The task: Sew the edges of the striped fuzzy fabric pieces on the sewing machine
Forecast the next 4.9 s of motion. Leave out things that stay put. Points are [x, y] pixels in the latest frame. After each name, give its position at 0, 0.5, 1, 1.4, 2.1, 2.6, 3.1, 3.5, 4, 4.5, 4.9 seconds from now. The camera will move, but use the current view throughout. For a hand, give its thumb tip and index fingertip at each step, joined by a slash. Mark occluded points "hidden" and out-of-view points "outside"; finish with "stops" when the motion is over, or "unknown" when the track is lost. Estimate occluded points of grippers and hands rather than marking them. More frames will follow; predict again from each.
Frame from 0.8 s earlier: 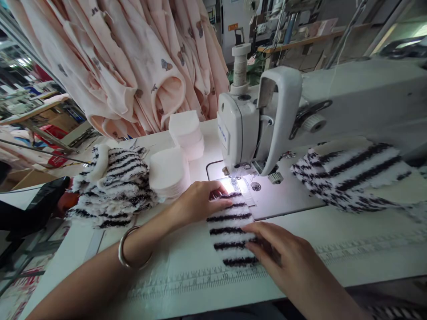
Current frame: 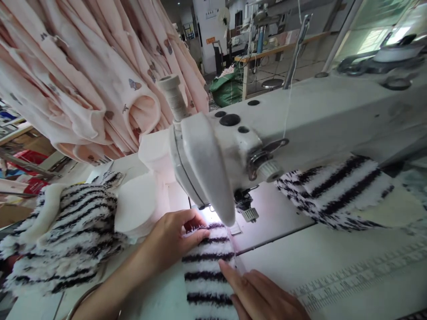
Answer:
black-and-white striped fuzzy fabric piece: [209, 271] [220, 272] [217, 257] [214, 253] [218, 257] [208, 243] [197, 220] [192, 210] [198, 221] [204, 235] [206, 240]
left hand: [208, 231]/[204, 233] [212, 264]/[225, 242] [208, 245]/[213, 248] [202, 263]/[211, 258] [206, 270]/[211, 271] [214, 288]/[228, 282] [203, 244]/[218, 242] [205, 233]/[213, 231] [198, 227]/[212, 230] [202, 231]/[207, 229] [203, 242]/[211, 239]

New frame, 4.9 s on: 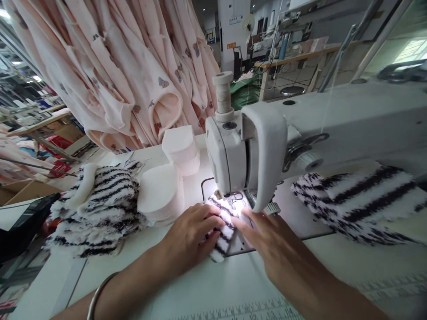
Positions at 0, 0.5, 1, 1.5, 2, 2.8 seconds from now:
black-and-white striped fuzzy fabric piece: [220, 229] [232, 231] [225, 220] [218, 210] [205, 188] [201, 208]
left hand: [217, 231]/[225, 230] [223, 227]/[227, 219] [230, 244]/[233, 247] [230, 238]/[236, 238] [217, 213]/[225, 210] [211, 218]/[212, 223]
right hand: [263, 236]/[232, 224] [265, 235]/[238, 221] [301, 270]/[258, 236] [270, 257]/[241, 231] [267, 243]/[236, 218] [257, 274]/[246, 253]

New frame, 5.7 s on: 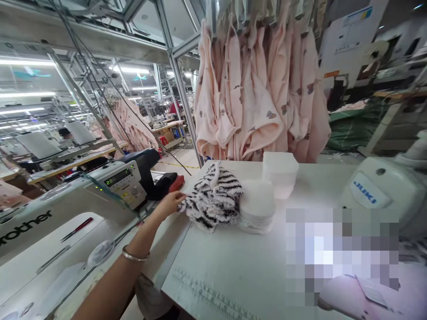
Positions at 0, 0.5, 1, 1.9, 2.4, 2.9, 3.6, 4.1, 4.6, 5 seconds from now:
black-and-white striped fuzzy fabric piece: hidden hidden hidden outside [389, 310] outside [370, 314] [357, 303] [391, 308] [374, 286]
white rounded lining piece: [257, 197] [256, 197] [310, 254] [352, 255] outside outside hidden hidden hidden hidden
left hand: [179, 180]/[178, 185] [267, 206]/[272, 210] [336, 254]/[339, 265] [407, 299]/[403, 302] [350, 273]/[359, 272] outside [345, 280]/[323, 268] [345, 264]/[324, 261] [355, 271]/[379, 270] [349, 276]/[371, 274]

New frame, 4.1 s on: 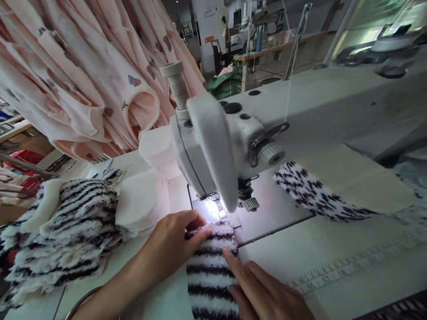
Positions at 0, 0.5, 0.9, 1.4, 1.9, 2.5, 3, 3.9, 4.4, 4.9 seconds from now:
black-and-white striped fuzzy fabric piece: [212, 271] [220, 270] [216, 255] [219, 245] [218, 246] [215, 237] [215, 245] [218, 240] [214, 238] [207, 228]
left hand: [211, 229]/[203, 234] [209, 239]/[221, 227] [213, 240]/[224, 226] [212, 233]/[220, 228] [207, 257]/[211, 262] [200, 247]/[202, 251] [204, 265]/[215, 267] [214, 270]/[230, 251] [217, 277]/[231, 257] [211, 258]/[224, 254]

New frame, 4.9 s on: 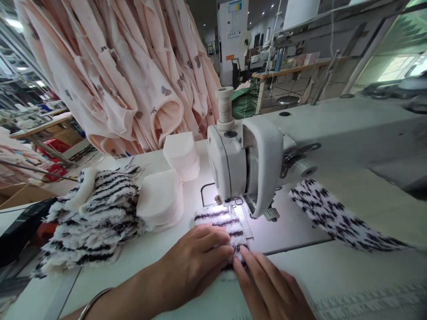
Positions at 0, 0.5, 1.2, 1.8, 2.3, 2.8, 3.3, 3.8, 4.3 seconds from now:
black-and-white striped fuzzy fabric piece: [222, 231] [215, 216] [217, 216] [219, 224] [218, 233] [224, 235] [225, 224] [224, 223] [219, 217]
left hand: [225, 261]/[238, 259] [218, 228]/[229, 226] [217, 222]/[222, 221] [220, 226]/[219, 227] [213, 232]/[224, 229] [222, 243]/[230, 233] [233, 248]/[238, 240] [229, 252]/[237, 254] [231, 251]/[244, 245]
right hand: [255, 282]/[235, 259] [259, 247]/[230, 229] [248, 259]/[224, 229] [259, 249]/[233, 229] [260, 248]/[233, 229] [262, 245]/[232, 225] [299, 273]/[253, 239] [296, 282]/[253, 246] [269, 264]/[242, 240]

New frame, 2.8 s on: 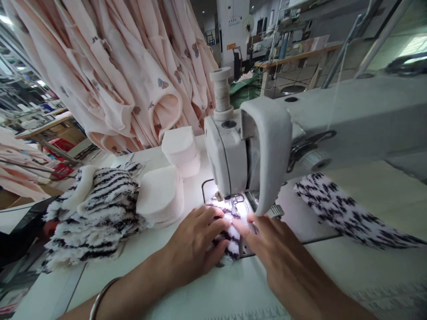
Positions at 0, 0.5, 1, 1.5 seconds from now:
black-and-white striped fuzzy fabric piece: [225, 231] [226, 220] [225, 219] [220, 213]
left hand: [224, 240]/[231, 229] [235, 245]/[240, 237] [230, 249]/[239, 252] [232, 248]/[246, 242]
right hand: [264, 241]/[233, 221] [304, 271]/[255, 236] [301, 280]/[255, 243] [272, 262]/[244, 236]

